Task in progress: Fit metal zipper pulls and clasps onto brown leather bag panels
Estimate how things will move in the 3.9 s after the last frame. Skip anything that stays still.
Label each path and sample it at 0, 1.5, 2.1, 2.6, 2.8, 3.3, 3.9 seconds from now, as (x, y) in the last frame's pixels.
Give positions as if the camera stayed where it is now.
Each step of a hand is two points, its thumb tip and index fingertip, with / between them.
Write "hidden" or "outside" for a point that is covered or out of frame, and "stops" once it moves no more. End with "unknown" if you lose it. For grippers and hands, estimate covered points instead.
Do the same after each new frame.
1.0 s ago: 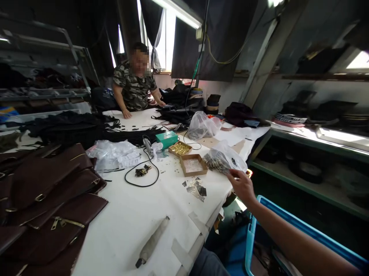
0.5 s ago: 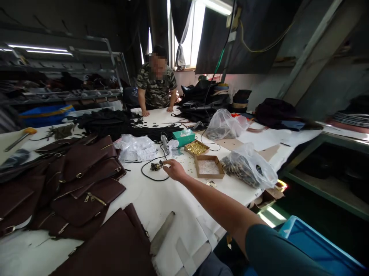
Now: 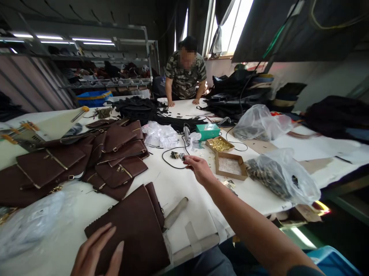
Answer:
brown leather pouch with front zipper: (130, 232) (123, 230) (123, 230) (123, 230) (123, 230) (123, 230) (127, 240)
small gold metal clasp: (182, 157) outside (166, 265) (170, 262) (172, 270) (170, 274) (154, 251)
left hand: (119, 242)/(115, 223) outside/(160, 271) (161, 261)/(156, 251) (163, 260)/(158, 252) (163, 265)/(158, 255) outside/(157, 241) (122, 221)/(122, 204)
right hand: (184, 157)/(182, 159) (179, 270)/(168, 268) outside/(170, 273) (184, 258)/(175, 265) (183, 274)/outside outside (150, 253)/(155, 257)

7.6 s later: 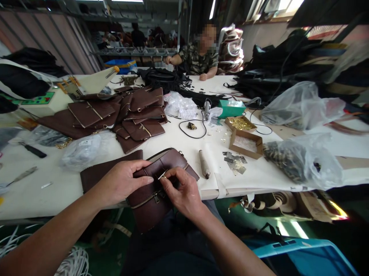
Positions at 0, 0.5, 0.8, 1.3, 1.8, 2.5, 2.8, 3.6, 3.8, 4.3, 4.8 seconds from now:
brown leather pouch with front zipper: (157, 192) (160, 194) (164, 196) (161, 210) (164, 206) (170, 202) (168, 206) (165, 190) (165, 196) (169, 186) (165, 186)
small gold metal clasp: (162, 176) (167, 181) (170, 186) (174, 191) (173, 190) (177, 204) (175, 206) hidden hidden hidden hidden
left hand: (154, 178)/(157, 167) (159, 183)/(163, 174) (162, 187)/(169, 173) (167, 195)/(166, 187) (168, 193)/(173, 185) (164, 203)/(176, 200) (164, 203)/(175, 202) (161, 217)/(164, 217) (176, 254)/(180, 225) (171, 238)/(178, 215) (178, 220)/(178, 219)
right hand: (163, 178)/(165, 181) (168, 183)/(171, 187) (172, 188)/(175, 193) (175, 192)/(178, 194) (176, 193)/(179, 200) (180, 207)/(179, 198) (179, 203)/(177, 201) (176, 201)/(179, 202) (178, 193)/(174, 200) (191, 190)/(187, 197) (187, 203)/(188, 199)

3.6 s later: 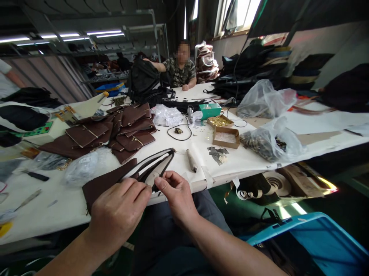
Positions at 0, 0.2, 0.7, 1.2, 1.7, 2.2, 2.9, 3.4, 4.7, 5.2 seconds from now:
brown leather pouch with front zipper: (149, 173) (152, 182) (160, 180) (157, 182) (157, 184) (157, 185) (154, 186) stops
small metal backing plate: hidden hidden hidden hidden hidden hidden (209, 149) (172, 189) (174, 192) (174, 192)
left hand: (148, 192)/(150, 193) (164, 220)/(166, 201) (166, 222)/(170, 202) (171, 208)/(171, 206) (175, 213)/(177, 195) (175, 209)/(178, 190) (173, 213)/(174, 192) (173, 213)/(174, 190) (172, 213)/(173, 193) (172, 214)/(174, 194)
right hand: (157, 179)/(161, 182) (163, 179)/(162, 186) (178, 180)/(176, 187) (177, 192)/(179, 190) (179, 196)/(180, 196) (204, 170)/(204, 169) (212, 149)/(212, 150) (174, 189)/(174, 186) (174, 190)/(173, 189) (180, 172)/(183, 166)

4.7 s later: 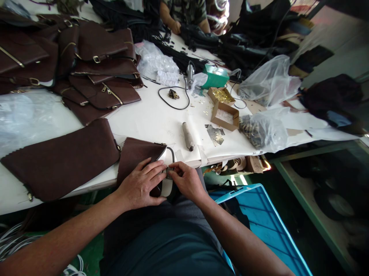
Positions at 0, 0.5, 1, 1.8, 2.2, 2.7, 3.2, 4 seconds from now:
brown leather pouch with front zipper: (142, 165) (142, 164) (141, 164) (142, 164) (141, 166) (142, 164) (142, 166) (183, 198)
tape-wrapped hand tool: (188, 136) (188, 136) (189, 139) (184, 142) (173, 160) (175, 161) (181, 170) (201, 164)
small metal backing plate: (168, 173) (168, 173) (168, 173) (167, 172) (167, 174) (168, 174) (168, 173) (186, 175)
left hand: (165, 196)/(167, 174) (166, 197)/(168, 175) (165, 199)/(168, 175) (165, 198)/(167, 175) (165, 196)/(167, 174) (164, 196)/(167, 174) (164, 197)/(167, 173) (172, 197)/(181, 189)
right hand: (169, 171)/(168, 169) (180, 151)/(183, 144) (189, 140)/(187, 132) (172, 132)/(177, 139) (175, 137)/(179, 153) (165, 148)/(172, 163) (174, 164)/(179, 177) (196, 183)/(193, 177)

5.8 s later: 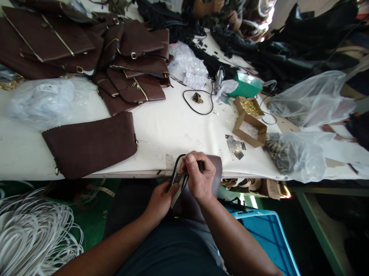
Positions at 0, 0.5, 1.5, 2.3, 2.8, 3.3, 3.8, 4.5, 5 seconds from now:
brown leather pouch with front zipper: (191, 192) (193, 193) (192, 192) (195, 191) (199, 187) (189, 200) (188, 201) (192, 209) (197, 209)
tape-wrapped hand tool: (193, 165) (199, 161) (195, 159) (190, 171) (186, 175) (224, 149) (234, 154) stops
small metal backing plate: (177, 181) (177, 177) hidden hidden hidden (171, 184) (172, 183) (192, 191) (194, 192)
curly strip of tape: hidden hidden hidden hidden hidden hidden (282, 207) (247, 191) (253, 192)
left hand: (181, 182)/(179, 191) (180, 177)/(181, 187) (181, 177)/(180, 188) (181, 179)/(177, 192) (183, 183)/(180, 192) (180, 194)/(177, 195) (169, 191)/(156, 198) (193, 193)/(188, 190) (196, 195)/(191, 193)
right hand: (188, 157)/(187, 165) (198, 147)/(196, 158) (193, 144)/(192, 156) (185, 165)/(187, 177) (186, 169)/(186, 181) (219, 146)/(221, 149) (215, 174)/(202, 177) (245, 185)/(243, 186) (251, 186)/(244, 189)

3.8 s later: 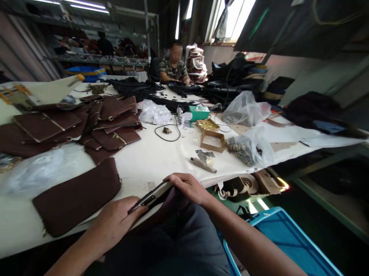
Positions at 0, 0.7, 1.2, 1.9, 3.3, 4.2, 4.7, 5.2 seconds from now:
brown leather pouch with front zipper: (161, 209) (173, 219) (179, 219) (175, 222) (167, 227) (171, 230) (170, 236) (185, 240)
small metal backing plate: (149, 200) (170, 203) (174, 205) (177, 201) hidden hidden hidden hidden
curly strip of tape: (220, 186) (223, 190) (226, 189) (226, 189) (214, 214) (222, 210) (229, 211) (250, 215)
left hand: (146, 206)/(137, 218) (169, 204)/(169, 205) (173, 205)/(173, 207) (176, 208)/(174, 206) (177, 210)/(170, 209) (180, 210)/(178, 206) (180, 207)/(176, 213) (190, 218)/(183, 224)
right hand: (172, 179)/(169, 186) (221, 186)/(222, 188) (224, 185)/(224, 190) (222, 185)/(223, 190) (176, 206)/(179, 208) (183, 208)/(184, 209) (183, 214)/(186, 217) (197, 230)/(200, 234)

